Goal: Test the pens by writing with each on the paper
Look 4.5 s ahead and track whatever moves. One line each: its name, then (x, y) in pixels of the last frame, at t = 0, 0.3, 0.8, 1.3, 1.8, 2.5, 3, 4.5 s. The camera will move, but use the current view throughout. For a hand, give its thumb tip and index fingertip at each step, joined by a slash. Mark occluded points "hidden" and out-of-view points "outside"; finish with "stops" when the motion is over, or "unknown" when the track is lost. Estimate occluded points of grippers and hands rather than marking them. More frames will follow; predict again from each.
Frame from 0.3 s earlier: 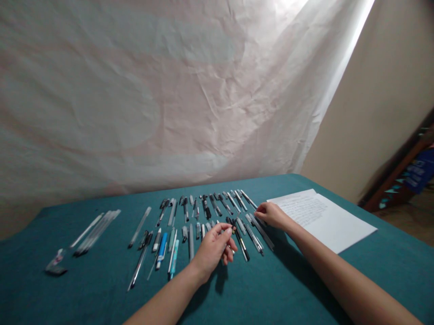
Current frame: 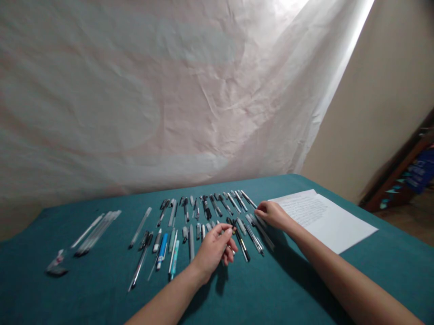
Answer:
clear pen barrel: (227, 238) (227, 238) (228, 239) (228, 239) (228, 238) (226, 248) (223, 250) (275, 230)
pen refill with black tip: (235, 227) (236, 224) (236, 224) (236, 224) (235, 222) (275, 230) (272, 235) (272, 235)
left hand: (232, 229)/(234, 231) (233, 229)/(235, 232) (234, 229)/(235, 231) (233, 229)/(235, 231) (234, 229)/(236, 230) (230, 225)/(232, 227) (228, 224)/(230, 223) (214, 213)/(216, 211)
right hand: (255, 211)/(257, 213) (241, 215)/(237, 219) (266, 218)/(267, 221) (266, 220)/(267, 225) (240, 221)/(237, 225) (265, 218)/(266, 221) (250, 220)/(250, 225) (269, 218)/(271, 221)

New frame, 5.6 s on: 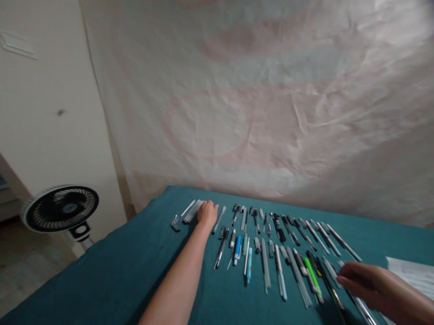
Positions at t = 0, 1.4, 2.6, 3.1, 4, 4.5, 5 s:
frosted pen barrel: (219, 220) (243, 234) (221, 225) (216, 226) (216, 226) (225, 220) (229, 214)
frosted pen cap: (223, 210) (251, 219) (242, 208) (230, 202) (228, 206) hidden hidden
left hand: (217, 206)/(213, 207) (249, 216)/(252, 226) (222, 206)/(224, 209) (215, 207)/(218, 209) (216, 205)/(218, 208) (222, 202)/(225, 201) (221, 199)/(223, 197)
right hand: (334, 282)/(348, 294) (250, 208)/(249, 219) (243, 203)/(244, 204) (228, 199)/(229, 199) (226, 205)/(227, 202) (227, 201)/(227, 209) (234, 222)/(231, 235)

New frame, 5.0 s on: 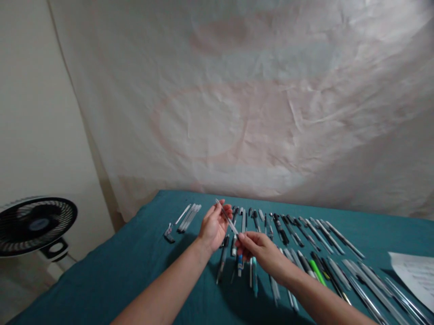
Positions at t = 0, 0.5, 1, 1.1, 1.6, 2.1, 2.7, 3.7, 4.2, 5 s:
frosted pen barrel: (229, 219) (234, 214) (232, 214) (233, 214) (232, 214) (232, 214) (232, 215) (232, 216) (229, 217) (216, 207)
left hand: (222, 206)/(224, 203) (238, 215)/(236, 211) (238, 216)/(235, 213) (238, 216)/(235, 213) (238, 215)/(234, 213) (238, 215)/(233, 215) (237, 215)/(232, 216) (238, 217)/(233, 217) (237, 218)/(232, 220) (222, 205)/(222, 209)
right hand: (240, 234)/(236, 248) (247, 231)/(247, 242) (248, 233)/(247, 239) (248, 233)/(248, 238) (248, 228)/(249, 237) (252, 225)/(248, 237) (250, 227)/(248, 237) (249, 230)/(246, 237) (249, 232)/(250, 233) (258, 233)/(257, 238)

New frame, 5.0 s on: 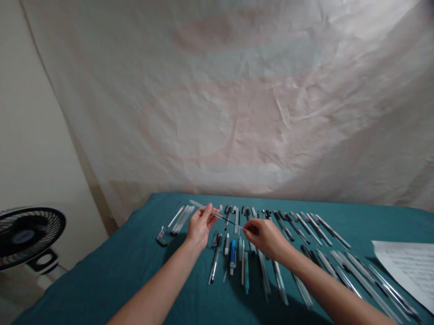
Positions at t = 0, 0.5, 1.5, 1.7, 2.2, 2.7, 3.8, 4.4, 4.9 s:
frosted pen barrel: (205, 209) (213, 213) hidden hidden hidden hidden (215, 214) (215, 221) (215, 221)
thin dark pen refill: (229, 221) (244, 208) (237, 217) (223, 211) (217, 213) hidden hidden hidden hidden
left hand: (211, 206)/(211, 210) (215, 213)/(213, 210) (233, 204)/(237, 210) (226, 201)/(228, 206) (221, 208)/(217, 213) (220, 211)/(215, 214) (217, 216)/(213, 213) (211, 212)/(208, 212) (194, 215)/(191, 211)
right hand: (246, 232)/(245, 236) (261, 218)/(260, 224) (246, 226)/(247, 232) (244, 227)/(245, 228) (244, 228)/(247, 229) (242, 229)/(245, 232) (221, 210)/(220, 210) (234, 260)/(229, 263) outside

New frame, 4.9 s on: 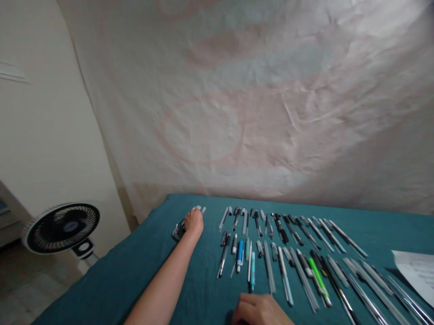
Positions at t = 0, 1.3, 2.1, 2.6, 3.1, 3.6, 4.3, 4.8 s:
translucent white pen: (201, 214) (251, 274) (254, 277) (257, 273) (240, 260) (227, 257) (207, 240) (210, 236)
left hand: (205, 214)/(202, 210) (259, 272)/(255, 282) (263, 279)/(260, 289) (261, 273)/(261, 286) (248, 234)/(251, 243) (234, 226)/(236, 236) (225, 225)/(223, 223) (219, 238)/(214, 230)
right hand: (238, 324)/outside (261, 267)/(262, 281) (261, 272)/(268, 287) (263, 265)/(269, 280) (244, 228)/(241, 237) (230, 222)/(229, 234) (222, 220)/(224, 224) (230, 222)/(230, 225)

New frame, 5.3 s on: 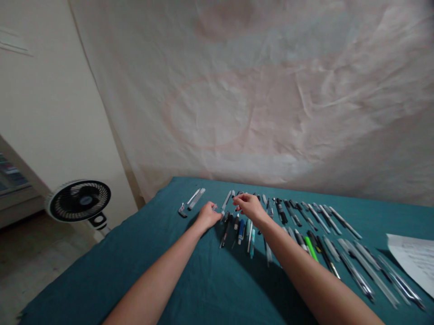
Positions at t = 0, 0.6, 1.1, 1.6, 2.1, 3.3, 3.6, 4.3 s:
translucent white pen: (214, 213) (219, 203) (240, 193) (242, 194) (245, 192) stops
left hand: (223, 217)/(218, 209) (219, 190)/(225, 192) (237, 207)/(235, 207) (237, 207)/(235, 211) (236, 205)/(234, 209) (232, 200)/(236, 210) (235, 201)/(235, 209) (232, 199)/(235, 210)
right hand: (234, 199)/(234, 202) (223, 210)/(226, 218) (236, 198)/(238, 199) (238, 192)/(240, 197) stops

